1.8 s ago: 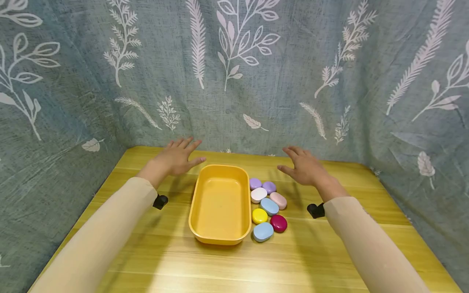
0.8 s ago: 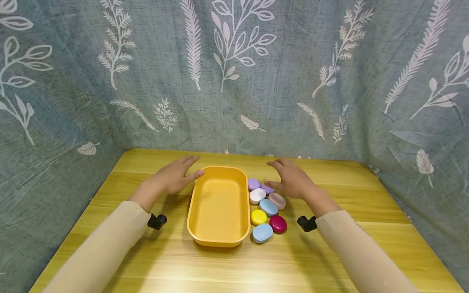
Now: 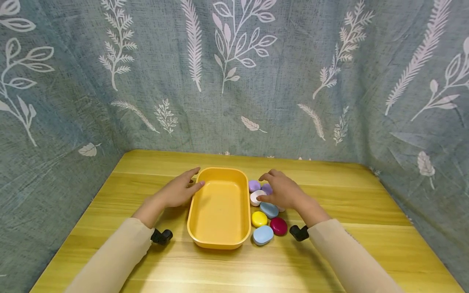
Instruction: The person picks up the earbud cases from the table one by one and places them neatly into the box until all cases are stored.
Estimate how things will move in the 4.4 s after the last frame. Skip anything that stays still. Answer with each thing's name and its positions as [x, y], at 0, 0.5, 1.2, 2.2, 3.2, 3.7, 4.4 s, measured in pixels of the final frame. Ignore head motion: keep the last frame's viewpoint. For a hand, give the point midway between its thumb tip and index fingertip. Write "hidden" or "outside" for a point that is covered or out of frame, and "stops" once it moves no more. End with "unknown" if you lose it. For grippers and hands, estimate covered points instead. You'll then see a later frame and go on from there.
white oval earbud case: [257, 197] [257, 197] [258, 197] [257, 196] [258, 191] [260, 186] [259, 182]
right hand: [263, 188] [259, 194] [256, 198] [255, 198] [256, 191] [257, 186] [256, 184]

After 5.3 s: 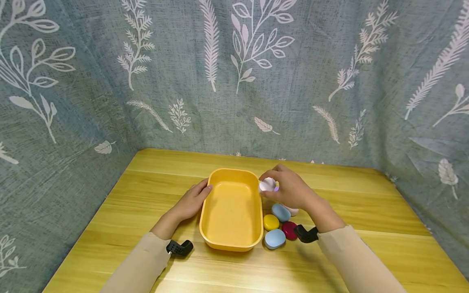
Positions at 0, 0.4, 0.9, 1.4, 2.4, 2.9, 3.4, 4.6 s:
white oval earbud case: [267, 185] [264, 188] [260, 191] [255, 195] [249, 204] [248, 206] [245, 211] [243, 222]
right hand: [265, 187] [262, 189] [257, 193] [254, 196] [248, 205] [246, 207] [244, 211] [243, 223]

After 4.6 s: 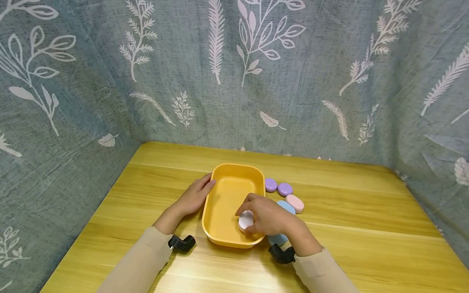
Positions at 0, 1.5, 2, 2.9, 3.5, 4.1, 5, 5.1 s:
right hand: [246, 221] [247, 225] [248, 214] [253, 205] [258, 197] [268, 190] [277, 189] [278, 189]

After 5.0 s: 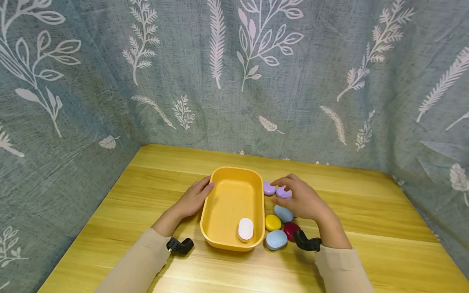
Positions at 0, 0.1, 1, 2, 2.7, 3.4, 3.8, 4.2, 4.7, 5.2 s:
right hand: [275, 192] [276, 192] [286, 197] [293, 203] [292, 205] [293, 206] [294, 206] [294, 206] [295, 205] [296, 201]

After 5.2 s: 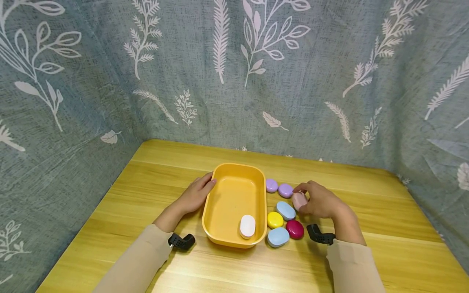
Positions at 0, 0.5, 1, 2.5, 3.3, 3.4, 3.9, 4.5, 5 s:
pale pink oval earbud case: [299, 201] [298, 197] [295, 196] [289, 191] [284, 190] [283, 191] [278, 192] [274, 191] [271, 191]
right hand: [299, 199] [297, 194] [295, 193] [288, 189] [282, 191] [282, 191] [277, 191] [273, 188] [270, 190]

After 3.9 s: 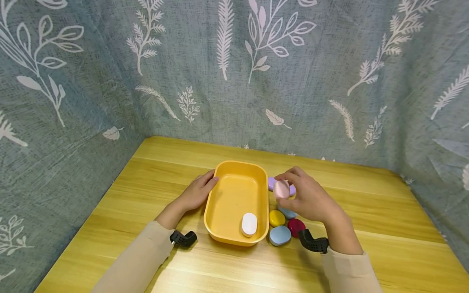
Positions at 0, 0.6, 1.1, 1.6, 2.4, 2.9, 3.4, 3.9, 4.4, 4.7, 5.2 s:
pale pink oval earbud case: [281, 190] [277, 190] [274, 190] [272, 191] [263, 194] [260, 194] [254, 197] [250, 199] [247, 201] [245, 203] [242, 206]
right hand: [280, 190] [276, 187] [273, 189] [271, 188] [263, 191] [259, 191] [254, 194] [251, 198] [248, 201] [246, 202] [243, 205]

